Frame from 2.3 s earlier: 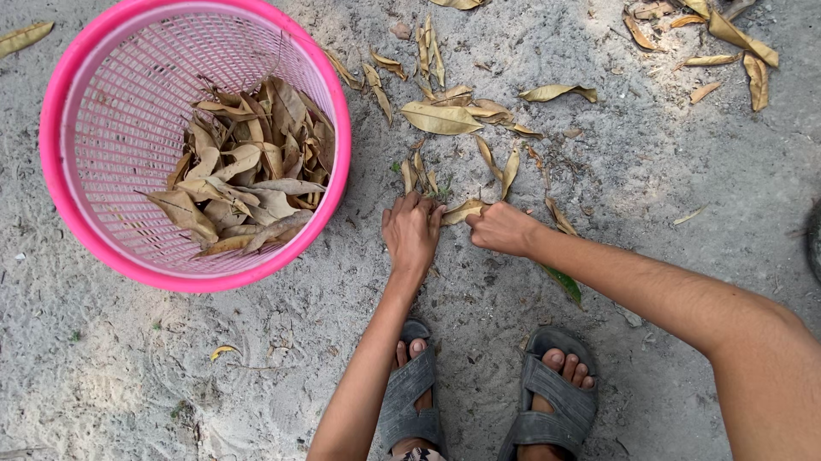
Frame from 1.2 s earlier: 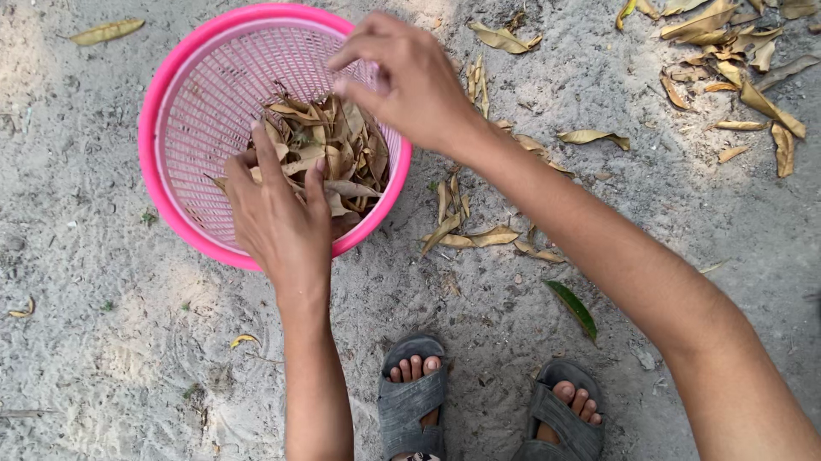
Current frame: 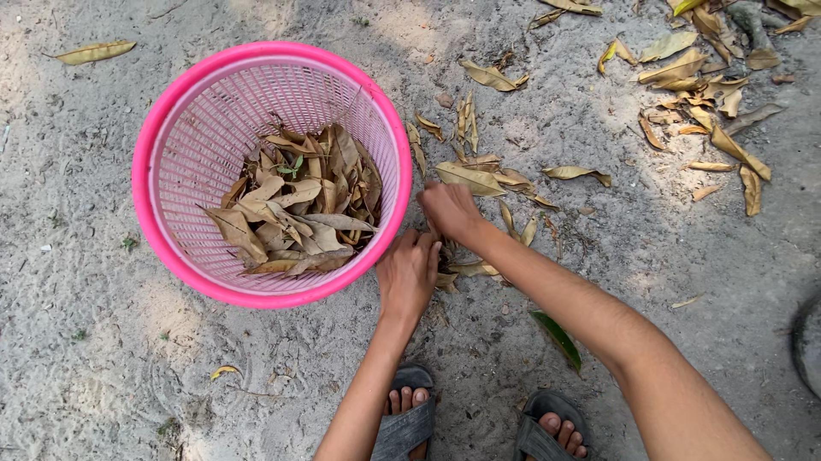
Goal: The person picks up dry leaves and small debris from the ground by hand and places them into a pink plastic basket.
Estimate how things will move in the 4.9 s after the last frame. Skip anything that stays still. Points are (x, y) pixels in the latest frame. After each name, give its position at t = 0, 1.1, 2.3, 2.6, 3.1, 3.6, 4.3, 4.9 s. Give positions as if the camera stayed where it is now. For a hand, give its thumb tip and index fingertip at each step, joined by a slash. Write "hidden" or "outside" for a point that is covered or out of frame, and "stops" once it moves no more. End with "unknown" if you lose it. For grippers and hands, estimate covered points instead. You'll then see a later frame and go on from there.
broad tan leaf: (470, 179) (470, 179) (457, 160) (451, 172) (443, 134) (288, 129) (283, 226) (283, 226)
left hand: (435, 245)/(429, 241) (433, 257)/(429, 241) (390, 163)/(383, 140) (407, 168)/(397, 146) (416, 184)/(409, 163) (423, 207)/(420, 186) (453, 260)/(458, 249) (455, 267)/(462, 254)
right hand: (432, 209)/(432, 208) (455, 86)/(456, 96) (483, 174)/(477, 169) (481, 194)/(470, 190) (485, 152)/(476, 155) (335, 134)/(341, 107) (484, 158)/(489, 159) (501, 215)/(505, 216)

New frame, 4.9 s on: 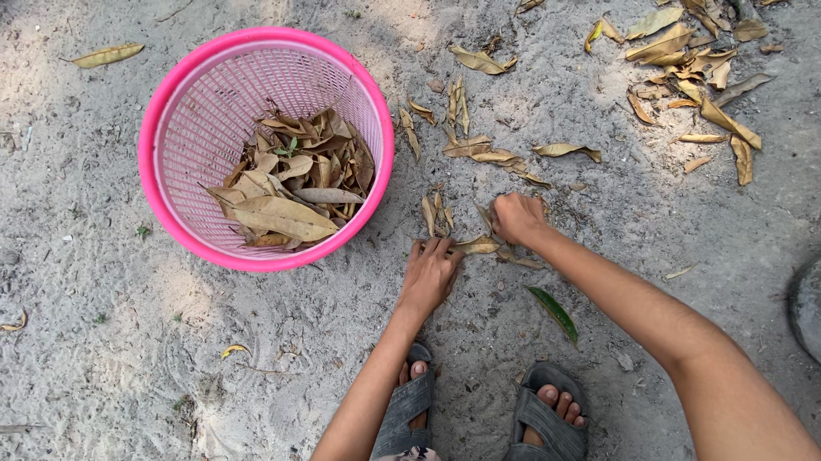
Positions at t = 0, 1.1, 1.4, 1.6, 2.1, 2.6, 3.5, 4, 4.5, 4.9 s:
folded tan leaf: (476, 246) (476, 246) (476, 282) (470, 281) (465, 201) (285, 182) stops
narrow rolled dry leaf: (428, 215) (428, 215) (428, 215) (428, 215) (428, 215) (428, 215) (428, 215) (438, 207) (435, 210) (431, 77)
narrow olive-brown leaf: (452, 265) hidden hidden (448, 292) stops
left hand: (454, 268)/(460, 255) (446, 306)/(460, 281) (447, 314)/(457, 298) (451, 322)/(452, 309) (432, 324)/(427, 318) (438, 277)/(432, 271) (424, 253)/(430, 231) (429, 221)/(431, 210) (423, 219)/(420, 202) (428, 223)/(421, 199)
right hand: (502, 220)/(505, 221) (486, 225)/(480, 228) (483, 306)/(479, 285) (480, 297)/(474, 289) (488, 216)/(486, 214) (312, 177)/(295, 157) (449, 165)/(449, 158) (448, 205)/(437, 200) (452, 214)/(441, 206) (447, 96)/(445, 90)

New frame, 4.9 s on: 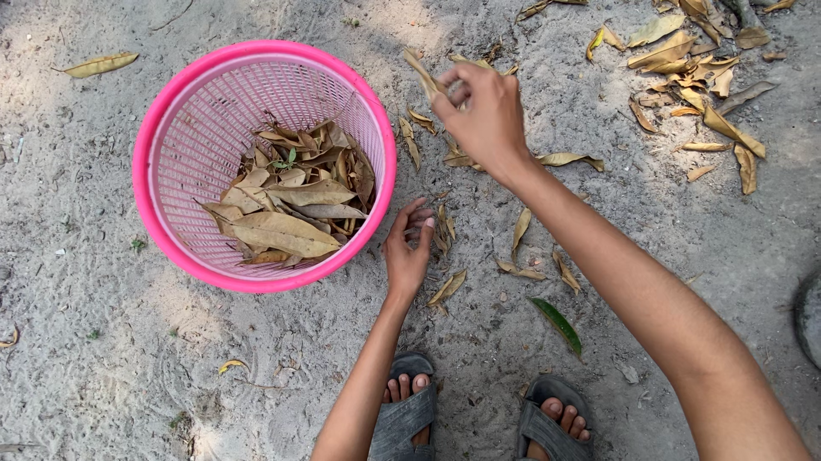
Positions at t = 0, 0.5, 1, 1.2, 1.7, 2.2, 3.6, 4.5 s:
pointed yellow-tan leaf: (521, 229) (521, 229) (521, 229) (521, 229) (496, 230) (413, 55) (308, 193) (308, 193)
long curled olive leaf: (571, 160) (571, 160) (571, 160) (571, 160) (571, 160) (571, 160) (534, 162) (297, 116)
left hand: (431, 221)/(422, 198) (438, 225)/(433, 204) (456, 236)/(455, 216) (463, 239)/(463, 219) (460, 238)/(461, 221) (464, 240)/(465, 224) (483, 260)/(484, 243) (478, 251)/(479, 232)
right hand: (443, 95)/(441, 90) (356, 96)/(358, 99) (513, 210)/(492, 197) (512, 205)/(498, 207) (511, 210)/(510, 209) (425, 84)/(429, 76) (548, 180)/(543, 168) (328, 140)/(309, 113)

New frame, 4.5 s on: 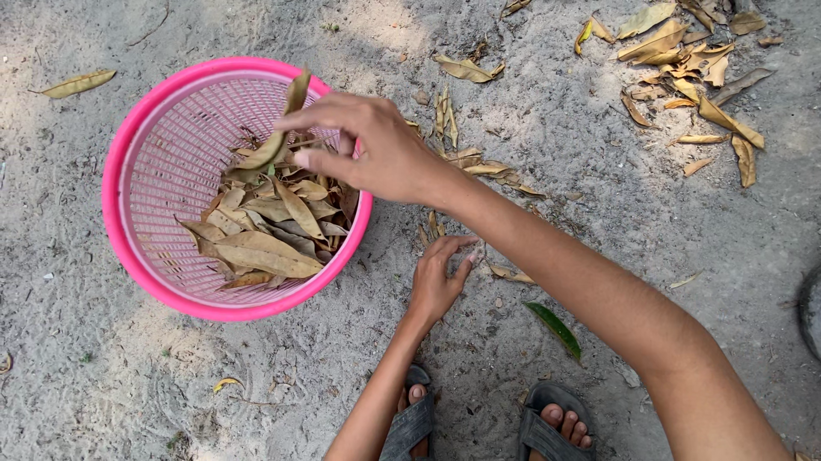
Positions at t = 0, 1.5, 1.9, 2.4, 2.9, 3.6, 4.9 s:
long curled olive leaf: (282, 125) (270, 164) stops
thin twisted dry leaf: (450, 122) (456, 124) (349, 100) hidden hidden hidden hidden
small curled orange leaf: (393, 122) (393, 122) (393, 122) (393, 122) (393, 122) (393, 122) (434, 171)
left hand: (473, 258)/(474, 238) (470, 260)/(471, 243) (463, 260)/(463, 241) (456, 259)/(456, 241) (452, 253)/(452, 235) (454, 251)/(454, 235) (453, 261)/(453, 244)
right hand: (308, 154)/(287, 126) (474, 126)/(471, 127) (379, 109)/(377, 104) (426, 95)/(420, 99) (464, 171)/(439, 160) (452, 104)/(447, 101) (437, 209)/(437, 188)

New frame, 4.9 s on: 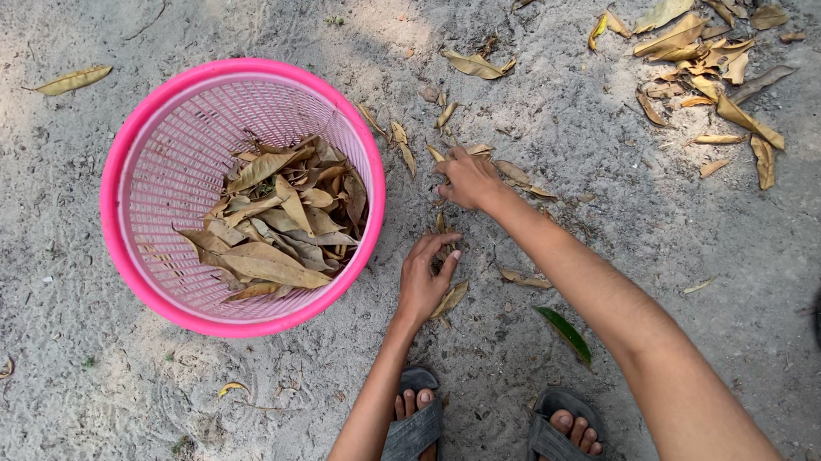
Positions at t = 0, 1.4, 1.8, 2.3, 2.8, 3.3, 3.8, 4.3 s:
small curled orange leaf: (437, 156) (278, 189) stops
crumpled yellow-tan leaf: hidden (473, 159) (459, 158) (456, 121) (443, 58) (308, 234) stops
right hand: (441, 194)/(440, 172) (426, 66)/(421, 64) (461, 164)/(457, 153) (455, 134)/(452, 126) (459, 76)/(464, 71) (322, 130)/(315, 116) (483, 138)/(476, 124) (482, 153)/(478, 146)

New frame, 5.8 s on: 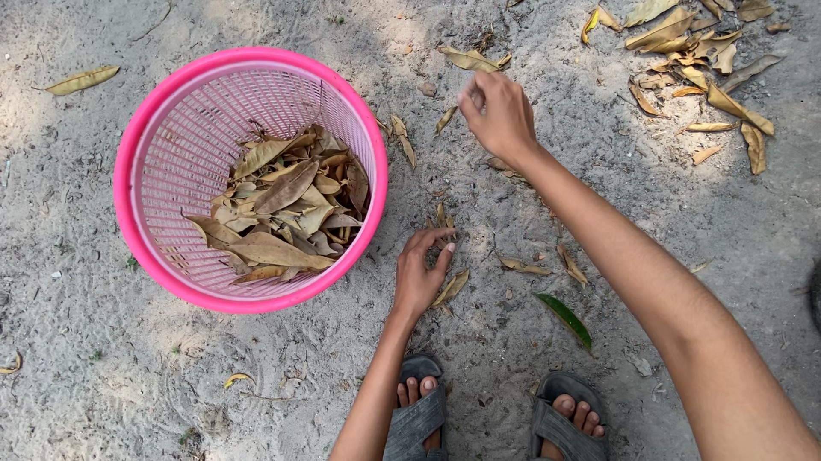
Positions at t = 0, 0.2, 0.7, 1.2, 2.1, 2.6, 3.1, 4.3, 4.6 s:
small brown leaf: (500, 164) (500, 164) (496, 166) (491, 154) (316, 238) stops
small slender yellow leaf: (527, 173) (527, 173) (527, 173) (527, 173) (527, 173) (494, 169) (470, 80) hidden hidden
left hand: (451, 246)/(452, 231) (453, 246)/(452, 230) (456, 249)/(456, 232) (458, 244)/(458, 229) (458, 246)/(457, 229) (449, 248)/(448, 232) (445, 245)/(444, 230) (446, 266)/(438, 261) (446, 242)/(441, 240)
right hand: (466, 95)/(470, 103) (514, 168)/(510, 153) (508, 180)/(512, 172) (498, 154)/(498, 160) (435, 59)/(440, 86) (508, 190)/(501, 183) (477, 98)/(477, 98) (445, 141)/(448, 147) (450, 223)/(430, 206)

